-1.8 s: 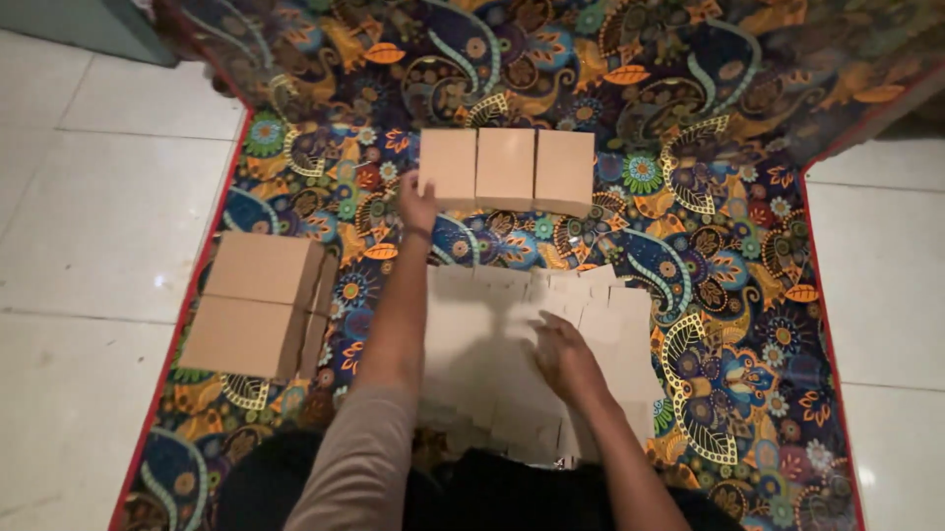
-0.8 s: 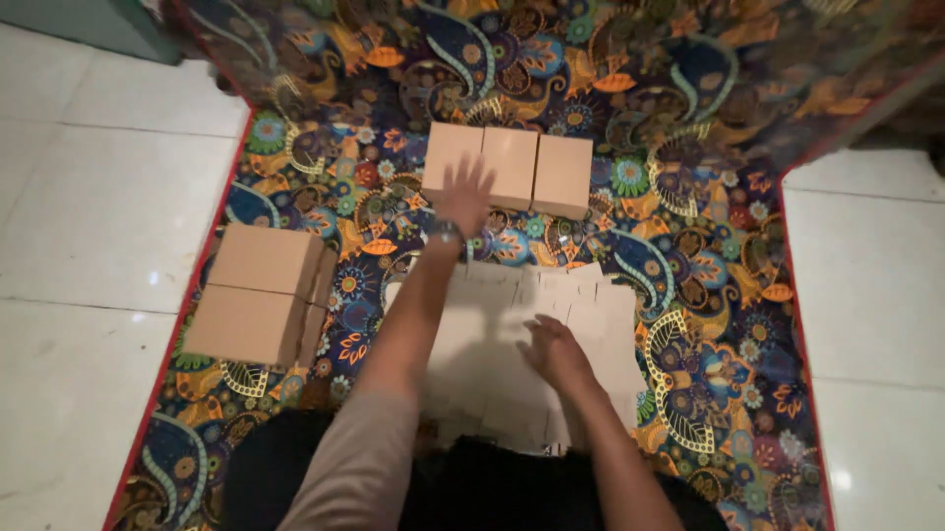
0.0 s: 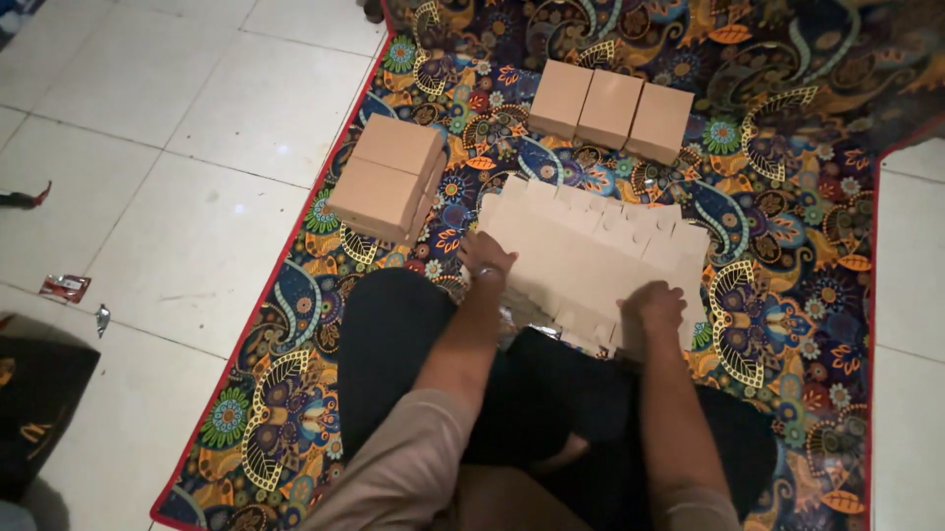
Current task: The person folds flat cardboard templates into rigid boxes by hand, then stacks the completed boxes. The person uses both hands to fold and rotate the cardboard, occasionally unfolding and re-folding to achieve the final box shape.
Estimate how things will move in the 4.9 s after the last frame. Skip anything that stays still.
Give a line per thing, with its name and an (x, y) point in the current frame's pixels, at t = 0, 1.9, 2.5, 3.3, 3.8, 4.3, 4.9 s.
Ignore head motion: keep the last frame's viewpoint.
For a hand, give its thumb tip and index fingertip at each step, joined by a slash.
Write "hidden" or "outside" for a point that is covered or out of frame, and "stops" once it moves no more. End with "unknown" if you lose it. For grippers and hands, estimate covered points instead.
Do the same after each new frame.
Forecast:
die-cut cardboard box template: (579, 273) (660, 223) (722, 213) (599, 238) (596, 235) (594, 233) (591, 211)
left hand: (517, 253)/(483, 238) (566, 277)/(563, 243) (635, 297)/(621, 248) (543, 248)/(526, 238) (540, 247)/(529, 229) (553, 227)/(549, 220) (587, 280)/(575, 245)
right hand: (622, 305)/(659, 293) (619, 248)/(616, 275) (644, 237)/(660, 241) (639, 296)/(658, 286) (646, 275)/(652, 273) (609, 262)/(626, 242) (578, 279)/(585, 254)

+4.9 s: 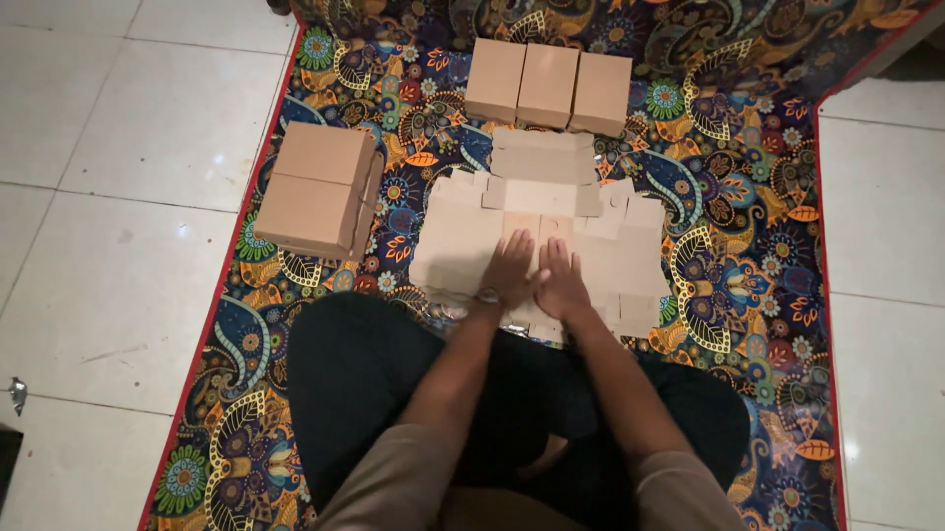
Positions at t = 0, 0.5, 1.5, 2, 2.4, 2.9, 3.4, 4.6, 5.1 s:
die-cut cardboard box template: (540, 211) (530, 215) (537, 227) (533, 237) (522, 258) (527, 277) (525, 286) (524, 279) (536, 269)
left hand: (548, 274)/(533, 239) (500, 216)/(503, 213) (506, 259)/(497, 230) (499, 259)/(499, 259) (486, 241)/(468, 244) (498, 241)/(491, 234) (520, 245)/(509, 255) (504, 209)/(501, 195) (514, 203)/(511, 182)
right hand: (539, 275)/(544, 247) (571, 236)/(561, 233) (557, 265)/(582, 243) (546, 266)/(550, 257) (553, 291)/(575, 278) (559, 256)/(581, 224) (521, 260)/(541, 255) (584, 215)/(584, 211) (607, 208)/(607, 208)

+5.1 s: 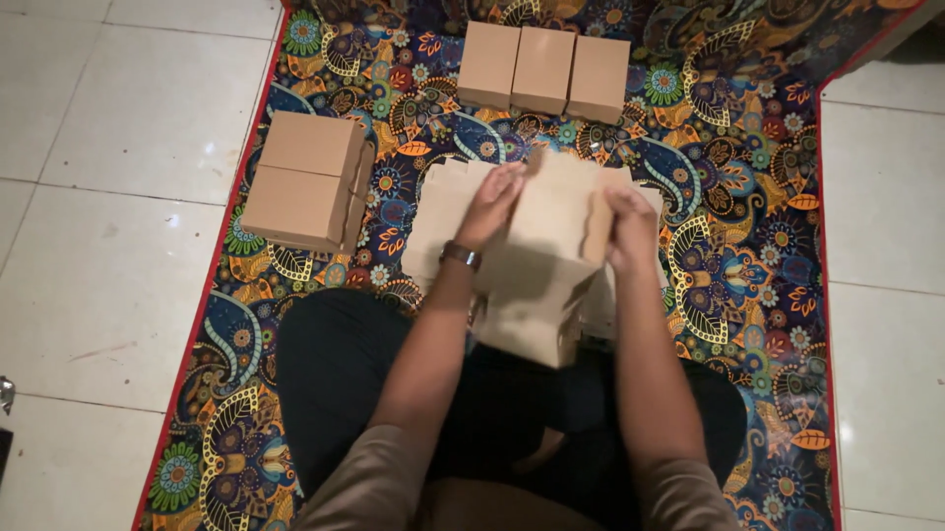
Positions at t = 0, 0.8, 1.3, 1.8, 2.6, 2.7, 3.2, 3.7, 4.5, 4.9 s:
die-cut cardboard box template: (543, 254) (538, 218) (530, 231) (531, 224) (531, 233) (531, 233) (536, 245) (534, 256) (536, 262) (539, 268)
left hand: (521, 188)/(518, 166) (509, 192)/(468, 162) (504, 307)/(509, 264) (491, 300)/(500, 277) (501, 252)/(502, 249) (492, 264)/(494, 242) (505, 263)/(476, 263) (496, 261)/(488, 236) (497, 274)/(513, 242) (507, 264)/(505, 238)
right hand: (615, 191)/(614, 191) (611, 205)/(630, 189) (539, 301)/(537, 272) (543, 308)/(541, 295) (537, 304)/(531, 275) (537, 300)/(533, 274) (550, 273)/(543, 272) (560, 262)/(567, 255) (548, 288)/(557, 257) (565, 253)/(599, 236)

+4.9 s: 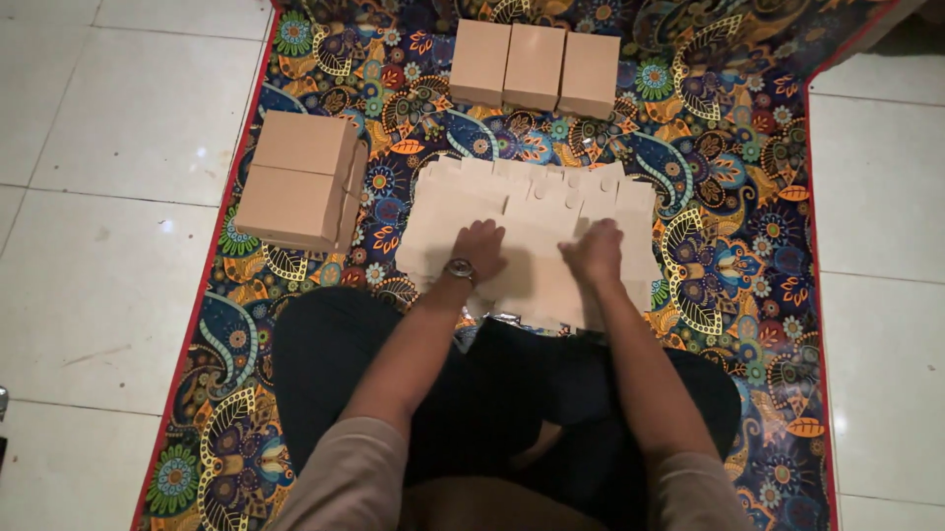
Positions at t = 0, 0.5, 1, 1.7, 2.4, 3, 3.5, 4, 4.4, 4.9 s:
die-cut cardboard box template: (534, 263) (541, 252) (524, 258) (518, 262) (522, 267) (575, 244) (572, 216) (549, 226) (550, 222) (567, 226)
left hand: (503, 260)/(500, 234) (507, 236)/(497, 202) (480, 210)/(484, 203) (483, 217)/(493, 218) (494, 236)/(496, 237) (535, 296)/(527, 261) (505, 253)/(499, 256) (497, 252)/(482, 254) (488, 256)/(476, 247) (508, 266)/(503, 255)
right hand: (561, 247)/(594, 229) (583, 230)/(583, 222) (570, 249)/(555, 229) (570, 245)/(552, 228) (561, 259)/(559, 243) (639, 225)/(665, 213) (584, 239)/(599, 232) (531, 298)/(528, 288) (513, 289)/(516, 285) (526, 278)/(520, 275)

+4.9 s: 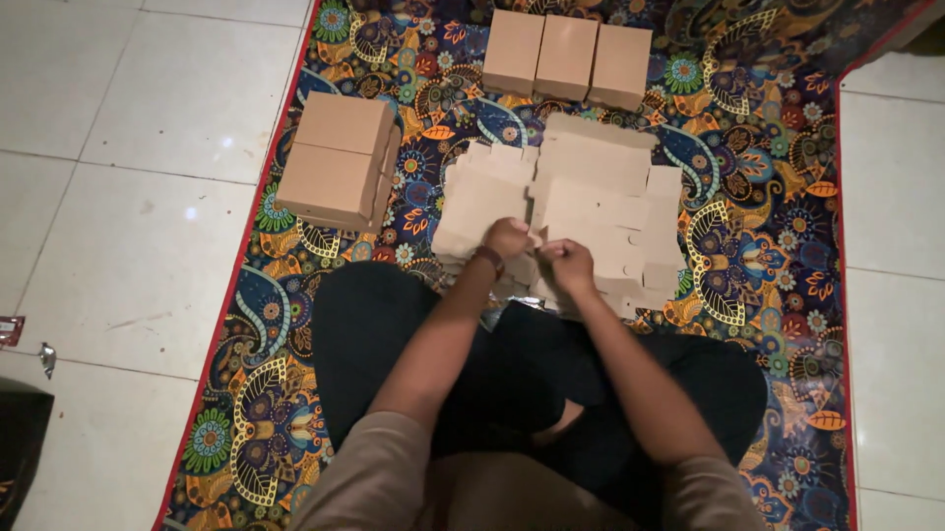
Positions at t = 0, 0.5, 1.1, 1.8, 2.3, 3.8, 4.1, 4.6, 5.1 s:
die-cut cardboard box template: (591, 204) (587, 202) (586, 199) (585, 208) (581, 207) (533, 181) stops
left hand: (530, 243)/(525, 232) (541, 235)/(531, 221) (538, 236)/(531, 220) (545, 246)/(533, 239) (538, 244)/(530, 237) (547, 239)/(552, 231) stops
right hand: (548, 254)/(542, 251) (555, 244)/(551, 242) (554, 244)/(550, 240) (546, 256)/(541, 246) (539, 266)/(543, 246) (561, 235)/(559, 238) stops

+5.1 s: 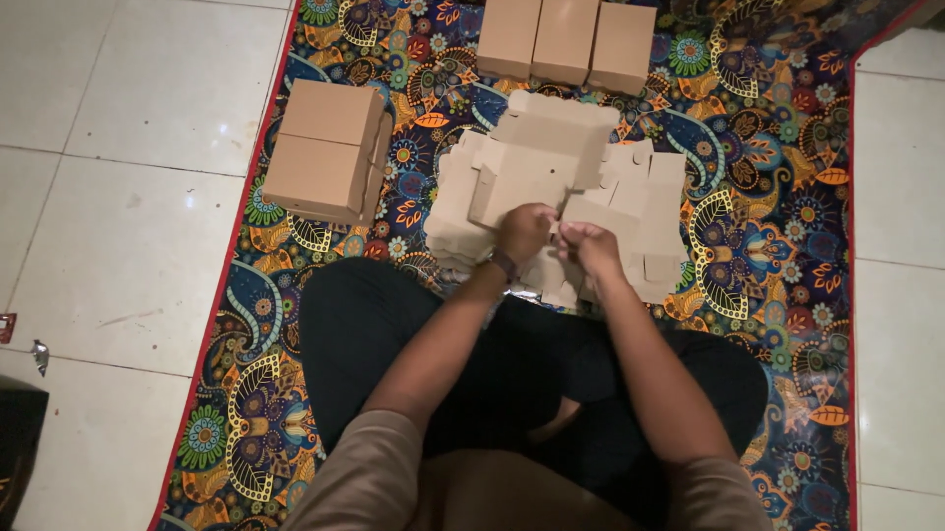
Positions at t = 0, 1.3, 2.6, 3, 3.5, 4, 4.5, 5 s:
die-cut cardboard box template: (542, 171) (542, 170) (553, 171) (614, 197) (605, 201) (600, 223) (598, 223) (607, 220)
left hand: (546, 221)/(557, 216) (554, 241)/(548, 242) (557, 223)/(550, 177) (576, 242)/(585, 202) (547, 212)/(550, 209) (547, 209)/(550, 210) (557, 211)/(557, 215) (569, 217)/(554, 214)
right hand: (565, 227)/(562, 228) (563, 239)/(555, 240) (596, 196)/(615, 181) (630, 185)/(631, 185) (569, 214)/(569, 213) (563, 205)/(559, 217) (571, 212)/(568, 218) (575, 222)/(578, 214)

